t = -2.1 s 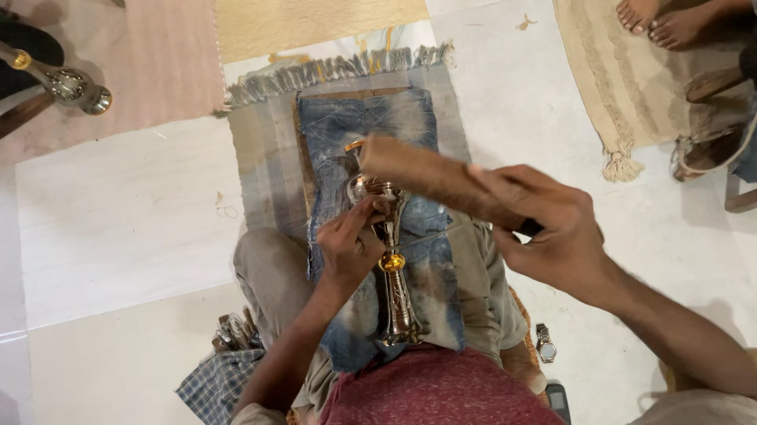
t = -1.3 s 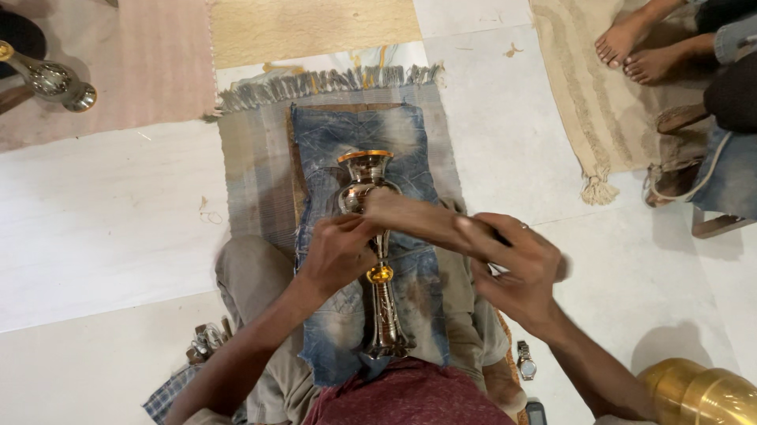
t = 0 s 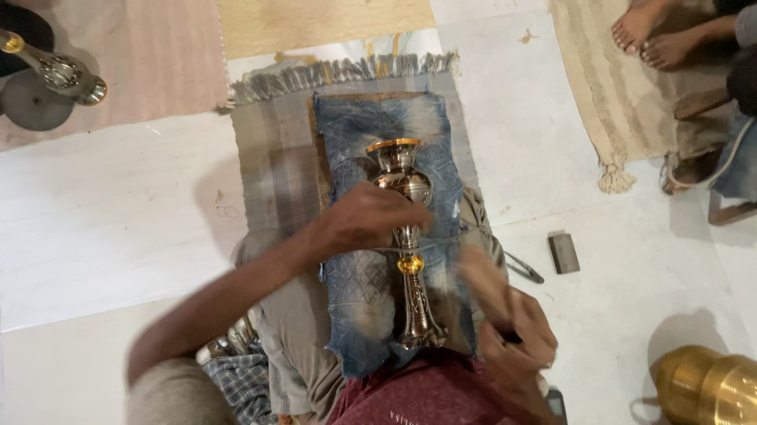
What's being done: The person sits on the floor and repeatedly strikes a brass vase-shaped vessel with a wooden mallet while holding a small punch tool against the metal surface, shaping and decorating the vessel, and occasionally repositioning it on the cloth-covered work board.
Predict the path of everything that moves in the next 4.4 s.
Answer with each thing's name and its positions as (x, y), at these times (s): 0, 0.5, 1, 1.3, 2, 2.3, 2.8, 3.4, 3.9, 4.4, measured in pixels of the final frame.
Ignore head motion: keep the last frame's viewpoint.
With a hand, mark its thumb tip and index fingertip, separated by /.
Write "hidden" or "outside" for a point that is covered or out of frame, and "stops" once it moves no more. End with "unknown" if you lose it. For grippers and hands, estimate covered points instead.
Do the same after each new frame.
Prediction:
wooden stick mallet: (502, 301) (511, 227) (514, 241) (535, 263) (510, 203) (475, 183) (454, 188) (494, 184) (493, 163) (506, 184)
small metal punch: (416, 223) (440, 189) (469, 213) (467, 213) (429, 197) hidden hidden hidden hidden (450, 188)
left hand: (413, 214)/(427, 216) (432, 197)/(451, 178) (442, 199)/(475, 205) (448, 197)/(475, 205) (429, 202)/(446, 187) (402, 202)/(413, 189) (422, 200)/(411, 192) (416, 198)/(419, 188) (426, 204)/(440, 180) (434, 206)/(461, 176)
right hand: (494, 312)/(507, 293) (502, 280)/(517, 220) (509, 272)/(533, 229) (508, 271)/(536, 244) (557, 247)/(557, 196) (551, 200)/(494, 161) (516, 205)/(477, 172) (538, 196)/(482, 162) (544, 197)/(539, 140) (545, 226)/(547, 173)

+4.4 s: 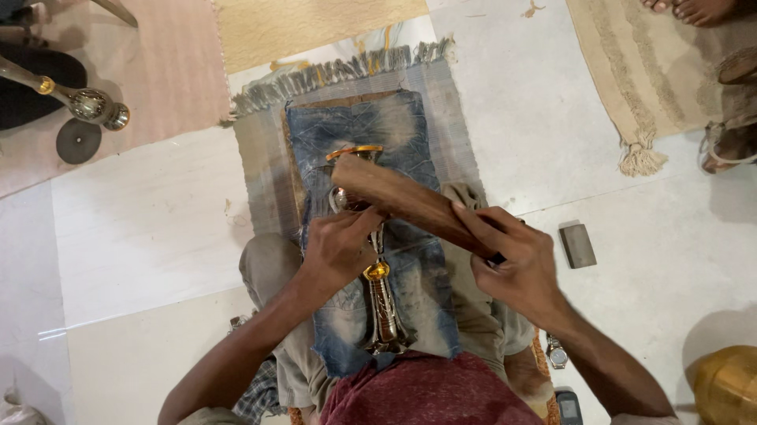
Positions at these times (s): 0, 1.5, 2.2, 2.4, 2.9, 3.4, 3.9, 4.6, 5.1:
wooden stick mallet: (432, 213) (477, 247) (400, 205) (382, 207) (380, 198) (410, 217) (388, 206) (445, 215) (454, 270)
small metal punch: (377, 216) (396, 215) (372, 220) (365, 222) (347, 226) hidden hidden (389, 207) (409, 206)
left hand: (365, 234)/(384, 205) (364, 209)/(399, 206) (348, 229)/(358, 209) (348, 232)/(352, 216) (342, 223)/(340, 207) (362, 217)/(355, 205) (361, 228)/(368, 212) (365, 215)/(386, 197) (377, 201)/(417, 194)
right hand: (476, 255)/(468, 203) (480, 284)/(501, 242) (472, 243)/(430, 196) (462, 227)/(395, 193) (446, 232)/(400, 178) (438, 232)/(371, 207) (457, 236)/(415, 192) (490, 261)/(475, 217) (451, 301)/(466, 252)

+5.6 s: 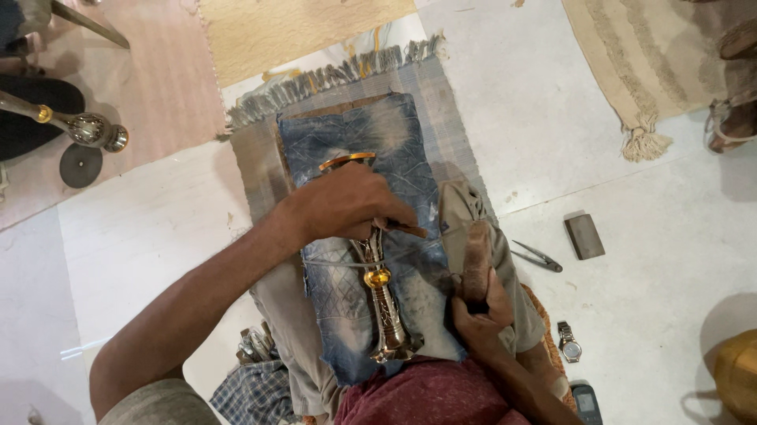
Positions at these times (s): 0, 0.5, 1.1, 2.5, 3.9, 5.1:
wooden stick mallet: (475, 272) (488, 252) (422, 185) (392, 223) (441, 245) (455, 227)
small metal punch: (409, 229) (397, 212) (351, 218) hidden (334, 193) (370, 200)
left hand: (391, 218)/(420, 224) (367, 211)/(403, 206) (343, 227)/(347, 204) (346, 230)/(341, 229) (340, 203)/(335, 178) (360, 211)/(370, 201)
right hand: (451, 275)/(482, 241) (467, 283)/(479, 241) (482, 233)/(456, 168) (435, 230)/(352, 214) (429, 287)/(434, 240) (474, 273)/(483, 220)

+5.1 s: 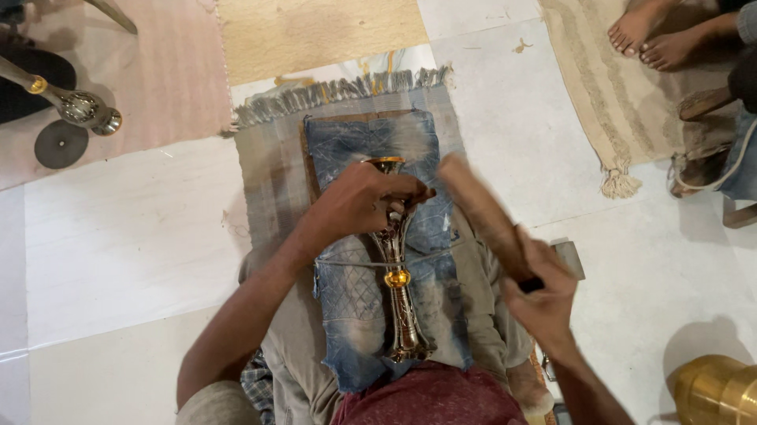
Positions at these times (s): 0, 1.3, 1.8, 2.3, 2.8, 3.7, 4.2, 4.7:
wooden stick mallet: (493, 229) (448, 197) (454, 198) (508, 223) (468, 241) (411, 214) (431, 207) (410, 181)
small metal punch: (418, 197) hidden (378, 216) (414, 215) (376, 208) hidden hidden (365, 218)
left hand: (405, 208)/(419, 197) (371, 226)/(364, 204) (373, 220)/(383, 191) (397, 219)/(424, 210) (362, 210)/(376, 195) (368, 228)/(365, 212) (362, 215)/(362, 202) (371, 218)/(363, 193)
right hand: (507, 273)/(524, 222) (476, 216)/(384, 181) (501, 227)/(460, 179) (505, 270)/(515, 220) (468, 280)/(479, 231) (471, 230)/(393, 190) (479, 233)/(403, 185) (465, 201)/(394, 174)

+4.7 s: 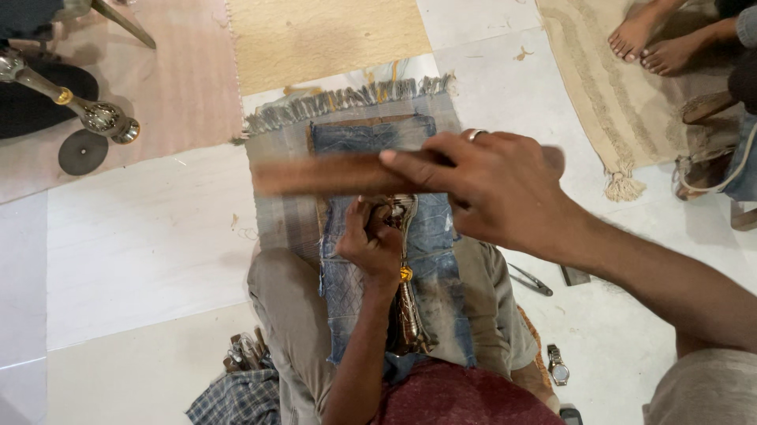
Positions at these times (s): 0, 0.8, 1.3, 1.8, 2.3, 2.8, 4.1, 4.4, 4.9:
wooden stick mallet: (408, 171) (423, 172) (429, 342) (416, 384) (473, 252) (435, 216) (511, 293) (474, 296) (471, 292)
small metal punch: (367, 211) (337, 225) (319, 234) (365, 235) (386, 230) hidden (426, 244) (420, 250) (428, 236)
left hand: (373, 212)/(365, 187) (388, 212)/(388, 189) (319, 218)/(319, 207) (367, 236)/(366, 222) (377, 233)/(379, 216) (383, 234)/(383, 221) (399, 240)/(425, 239) (401, 244)/(420, 246) (410, 232)/(443, 225)
right hand: (461, 191)/(392, 165) (467, 186)/(390, 154) (440, 348)/(435, 330) (422, 348)/(418, 335) (476, 294)/(486, 244) (476, 243)/(419, 199) (489, 304)/(511, 281) (474, 323)/(485, 288) (463, 318)/(482, 277)

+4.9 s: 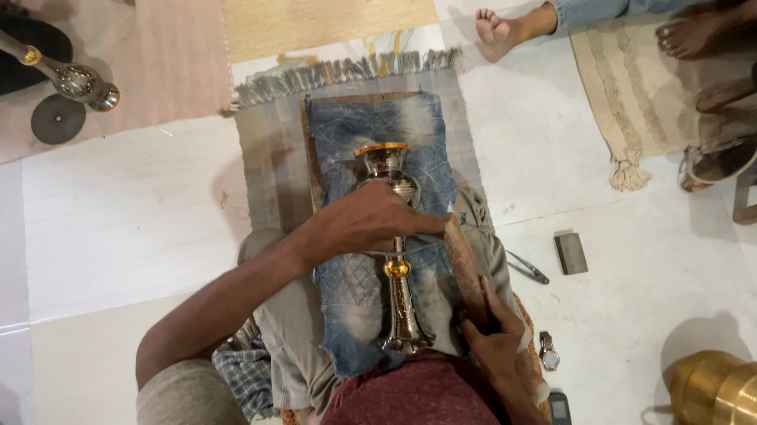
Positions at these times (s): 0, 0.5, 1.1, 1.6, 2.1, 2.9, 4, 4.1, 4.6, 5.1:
wooden stick mallet: (471, 286) (509, 291) (504, 265) (469, 239) (490, 225) (481, 267) (505, 279) (501, 257) (461, 223) (476, 260)
small metal punch: (431, 230) (431, 235) (409, 224) (394, 217) (408, 217) (429, 216) (429, 220) (425, 218) (392, 217) (366, 201)
left hand: (410, 225)/(447, 220) (401, 222)/(435, 227) (386, 224)/(412, 216) (382, 219)/(389, 202) (388, 228)/(398, 217) (396, 225)/(429, 208) (401, 217)/(434, 211) (397, 213)/(429, 208) (388, 229)/(407, 211) (364, 201)/(363, 194)
right hand: (461, 312)/(483, 271) (491, 295)/(515, 282) (507, 297)/(536, 263) (483, 280)/(488, 229) (517, 246)/(485, 213) (482, 307)/(497, 262) (494, 296)/(507, 270) (501, 289)/(528, 256) (502, 257)/(488, 217) (479, 291)/(496, 256)

